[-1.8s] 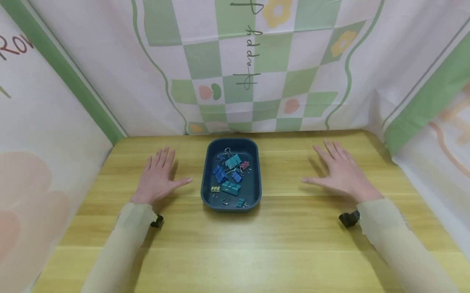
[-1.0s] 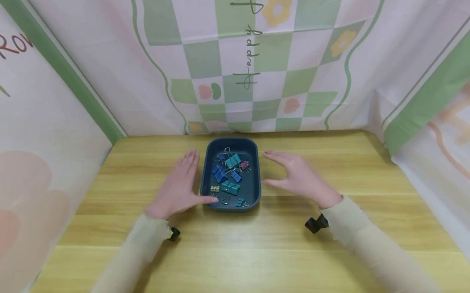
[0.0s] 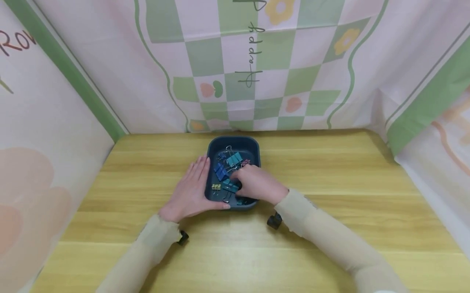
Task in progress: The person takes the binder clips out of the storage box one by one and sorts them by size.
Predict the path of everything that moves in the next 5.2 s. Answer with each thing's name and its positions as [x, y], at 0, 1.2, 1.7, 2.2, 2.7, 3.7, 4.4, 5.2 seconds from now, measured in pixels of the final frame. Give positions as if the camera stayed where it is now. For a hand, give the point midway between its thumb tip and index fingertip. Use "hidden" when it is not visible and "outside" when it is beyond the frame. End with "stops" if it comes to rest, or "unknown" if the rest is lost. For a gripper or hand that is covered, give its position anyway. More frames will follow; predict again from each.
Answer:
large teal binder clip: [231, 186] [230, 168] [258, 136] [282, 122] [277, 146] [277, 153] stops
right hand: [242, 188] [243, 168] [274, 137] [297, 123] [290, 142] [295, 145] [271, 131] [231, 159]

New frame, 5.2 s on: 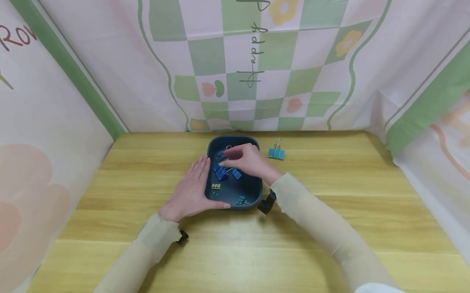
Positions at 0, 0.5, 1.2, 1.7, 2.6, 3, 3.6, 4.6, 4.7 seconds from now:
large blue binder clip: [220, 173] [220, 172] [230, 171] [238, 166] [293, 144] [292, 159] [298, 156] stops
right hand: [232, 159] [233, 164] [240, 160] [251, 151] [305, 131] [302, 146] [309, 143] [315, 155] [315, 154]

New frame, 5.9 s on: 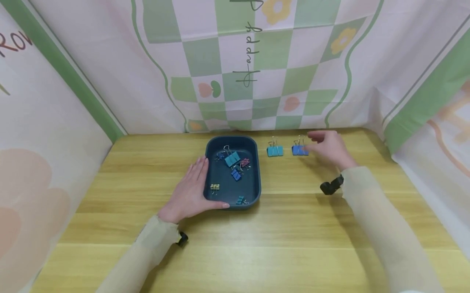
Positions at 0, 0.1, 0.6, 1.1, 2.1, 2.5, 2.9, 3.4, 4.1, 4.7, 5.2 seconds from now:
large teal binder clip: [232, 159] [232, 159] [232, 159] [232, 159] [231, 162] [231, 168] [230, 162] [239, 151] [273, 151] [307, 153] [321, 159]
right hand: [314, 140] [311, 137] [283, 133] [254, 146] [245, 161] [244, 168] [241, 163] [251, 152] [285, 153] [319, 156] [334, 162]

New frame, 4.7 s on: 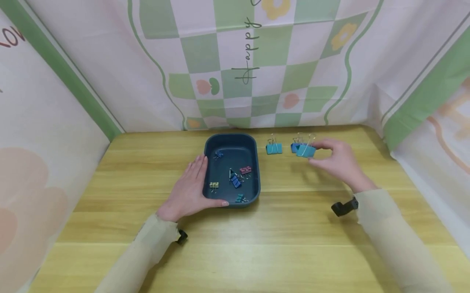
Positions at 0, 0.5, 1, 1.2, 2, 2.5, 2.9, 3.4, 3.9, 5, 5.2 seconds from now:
large teal binder clip: [306, 151] [320, 157] [323, 150] [323, 148] stops
right hand: [319, 154] [334, 159] [336, 152] [335, 148] [335, 145] [333, 134] [317, 128] [285, 137] [251, 160] [238, 173] [238, 173]

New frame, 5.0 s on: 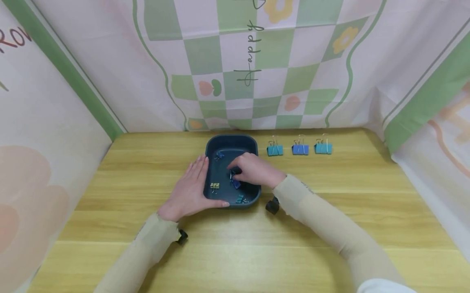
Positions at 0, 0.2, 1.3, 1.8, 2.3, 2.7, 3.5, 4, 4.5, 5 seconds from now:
small teal binder clip: [233, 174] [233, 174] [239, 167] [239, 162] [244, 148] [267, 145] [278, 166] [276, 170] stops
right hand: [239, 174] [239, 174] [244, 171] [244, 164] [256, 150] [278, 143] [289, 162] [289, 168] [287, 162] [265, 163]

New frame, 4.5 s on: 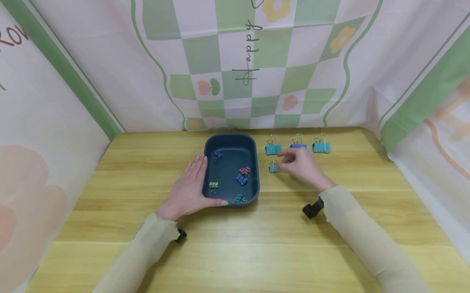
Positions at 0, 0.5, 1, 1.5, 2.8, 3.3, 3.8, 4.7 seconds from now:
small blue binder clip: [242, 179] [242, 179] [242, 179] [234, 186] [232, 187] [245, 168] [282, 146] [306, 155]
right hand: [285, 161] [263, 162] [253, 175] [241, 177] [240, 189] [255, 168] [292, 148] [316, 157]

